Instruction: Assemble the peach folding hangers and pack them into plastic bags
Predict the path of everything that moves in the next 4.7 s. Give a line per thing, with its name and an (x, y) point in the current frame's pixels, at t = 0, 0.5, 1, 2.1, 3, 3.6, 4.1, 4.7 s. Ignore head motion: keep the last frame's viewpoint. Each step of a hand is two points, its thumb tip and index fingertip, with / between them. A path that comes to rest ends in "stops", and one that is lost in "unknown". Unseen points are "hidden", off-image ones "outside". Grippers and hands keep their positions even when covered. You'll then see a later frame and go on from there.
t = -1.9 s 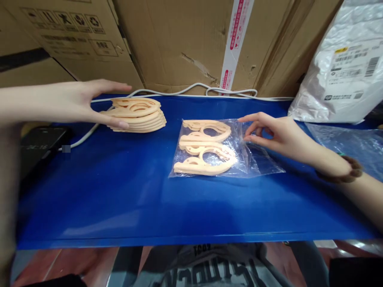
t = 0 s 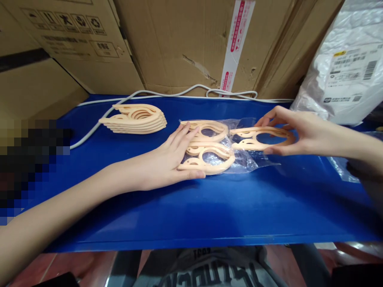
clear plastic bag with peach hangers: (220, 148) (220, 148) (220, 148) (222, 149) (225, 149) (227, 153) (212, 146) (213, 116)
peach folding hanger: hidden (262, 139) (229, 143) (226, 150) (211, 148) (211, 146) (210, 143) hidden
left hand: (206, 173)/(196, 127) (205, 166)/(198, 127) (201, 157)/(197, 127) (204, 155)/(197, 127) (222, 165)/(231, 145) (236, 189)/(246, 165) (239, 190)/(254, 174) (212, 134)/(226, 119)

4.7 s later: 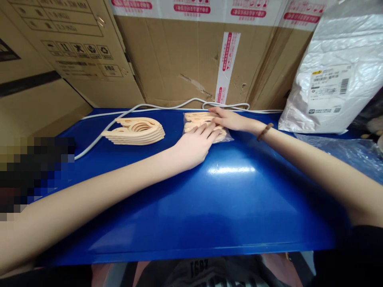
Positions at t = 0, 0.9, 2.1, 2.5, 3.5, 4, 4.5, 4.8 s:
clear plastic bag: (344, 160) hidden (222, 174) (211, 172) (205, 180) (205, 180) (205, 180) (218, 178)
peach folding hanger: (136, 124) (136, 124) (136, 124) (136, 124) (157, 124) (216, 174) (271, 154) (232, 159)
left hand: (207, 144)/(220, 129) (208, 156)/(226, 133) (178, 191)/(183, 146) (170, 189)/(181, 142) (168, 140)/(159, 110) (216, 201)/(222, 142) (158, 190)/(175, 148) (172, 192)/(184, 149)

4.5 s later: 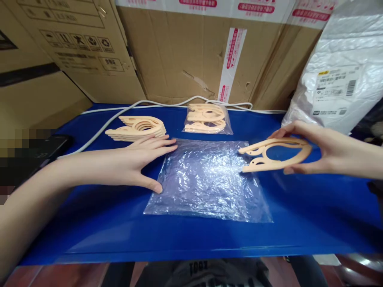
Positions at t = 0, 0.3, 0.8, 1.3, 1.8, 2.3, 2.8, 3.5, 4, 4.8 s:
clear plastic bag: (208, 179) (220, 178) (218, 177) (214, 176) (214, 176) (214, 169) stops
peach folding hanger: (275, 155) (234, 159) (218, 157) (206, 156) (198, 155) (197, 150) stops
peach folding hanger: (137, 124) (137, 124) (137, 124) (137, 124) (137, 124) (138, 124) (187, 146) (273, 144) (231, 177) (208, 179)
left hand: (158, 189)/(176, 146) (172, 192)/(185, 148) (181, 174)/(186, 143) (193, 169)/(189, 143) (188, 170)/(190, 137) (140, 136)/(140, 113) (187, 161)/(191, 120) (177, 197)/(190, 137) (176, 196)/(190, 149) (189, 195)/(197, 154)
right hand: (281, 167)/(275, 139) (240, 175)/(240, 149) (239, 166)/(236, 145) (232, 164)/(231, 144) (234, 170)/(223, 148) (238, 171)/(226, 143) (238, 175)/(233, 149) (279, 158)/(270, 114) (244, 192)/(227, 148) (243, 188)/(226, 152)

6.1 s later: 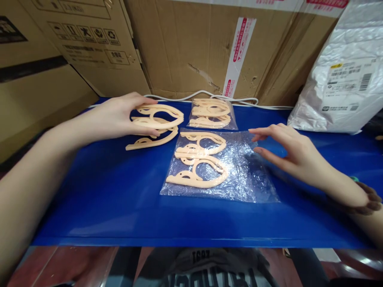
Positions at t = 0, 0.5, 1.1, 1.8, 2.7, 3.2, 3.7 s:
clear plastic bag: (218, 165) (218, 165) (218, 165) (217, 164) (215, 163) (212, 162) (211, 161)
peach folding hanger: (156, 116) (226, 169) (267, 149) (216, 145) (203, 142) (201, 139) (200, 139)
left hand: (163, 131)/(157, 105) (226, 194)/(231, 143) (178, 137)/(184, 135) (181, 136)/(183, 133) (185, 131)/(186, 127) (184, 128)/(187, 128) (155, 148)/(164, 118)
right hand: (257, 150)/(247, 134) (230, 194)/(224, 157) (275, 162)/(272, 129) (238, 158)/(238, 129) (224, 150)/(225, 132) (225, 148)/(222, 129) (223, 145)/(221, 130)

